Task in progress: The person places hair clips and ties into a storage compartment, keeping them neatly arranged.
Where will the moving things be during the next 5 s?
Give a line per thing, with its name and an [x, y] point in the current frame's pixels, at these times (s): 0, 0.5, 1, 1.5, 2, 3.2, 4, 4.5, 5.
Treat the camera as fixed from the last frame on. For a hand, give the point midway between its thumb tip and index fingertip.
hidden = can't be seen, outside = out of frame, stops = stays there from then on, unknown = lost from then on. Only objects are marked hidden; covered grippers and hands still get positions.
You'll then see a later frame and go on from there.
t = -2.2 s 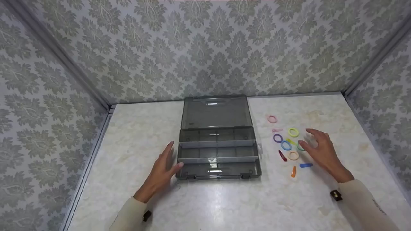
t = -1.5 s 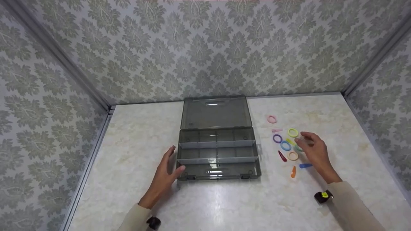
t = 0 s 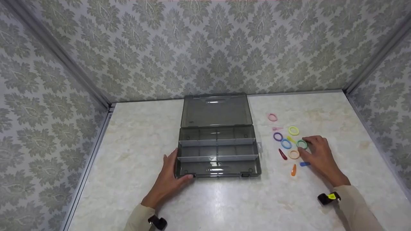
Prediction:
green hair tie: [302, 145] [303, 144] [304, 144] [298, 139] [285, 134] [249, 130] [233, 129] [221, 130] [209, 132]
right hand: [296, 143] [296, 142] [297, 143] [292, 138] [276, 132] [244, 130] [228, 129] [217, 129] [204, 131]

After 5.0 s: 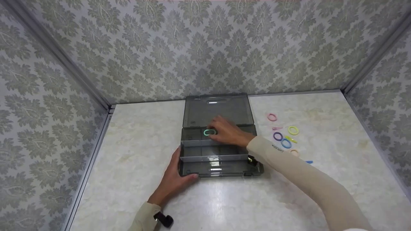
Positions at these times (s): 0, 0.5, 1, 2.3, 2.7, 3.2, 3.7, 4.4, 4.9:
green hair tie: [209, 132] [199, 133] [192, 135] [192, 141] stops
right hand: [205, 132] [195, 133] [187, 134] [219, 125] [232, 123] [252, 115] [266, 113] stops

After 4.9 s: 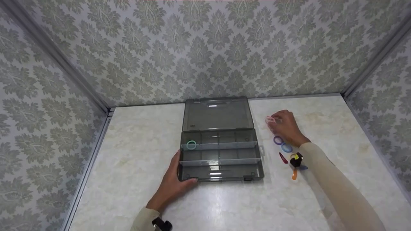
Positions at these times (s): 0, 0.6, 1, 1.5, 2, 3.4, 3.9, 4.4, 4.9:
pink hair tie: [270, 119] [256, 120] [244, 123] [232, 128] [219, 133] [201, 140] stops
right hand: [266, 119] [252, 121] [240, 124] [227, 129] [215, 133] [198, 139] [198, 139] [208, 135] [224, 128]

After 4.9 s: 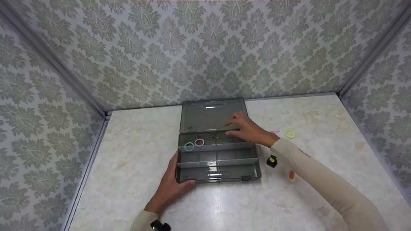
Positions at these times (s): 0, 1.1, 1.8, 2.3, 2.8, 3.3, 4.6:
yellow hair tie: [290, 133] [290, 133] [290, 133] [290, 133] [290, 134] [290, 134] [272, 125]
right hand: [221, 129] [264, 123] [281, 128] [283, 131] [285, 131] [285, 132] [266, 125]

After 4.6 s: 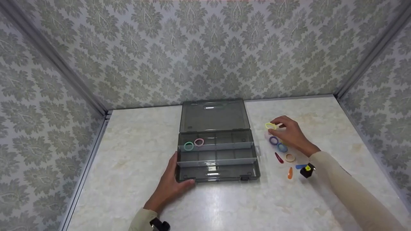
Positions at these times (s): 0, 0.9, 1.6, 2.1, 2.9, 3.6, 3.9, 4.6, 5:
yellow hair tie: [271, 126] [250, 131] [236, 133] [226, 135] [213, 137] [210, 141] stops
right hand: [265, 126] [245, 132] [231, 134] [222, 136] [209, 138] [206, 142] [206, 140] [224, 135] [235, 132]

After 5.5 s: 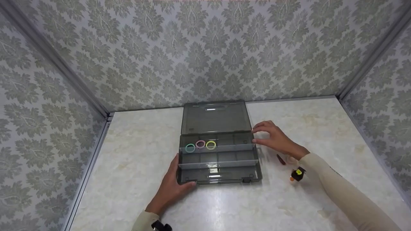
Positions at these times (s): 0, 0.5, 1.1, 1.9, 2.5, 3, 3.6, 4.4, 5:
purple hair tie: [275, 142] [275, 142] [275, 142] [276, 142] [271, 138] [261, 133] [247, 132] [230, 136] [224, 139]
right hand: [249, 136] [262, 141] [273, 143] [271, 142] [266, 137] [256, 134] [242, 132] [227, 137] [220, 139]

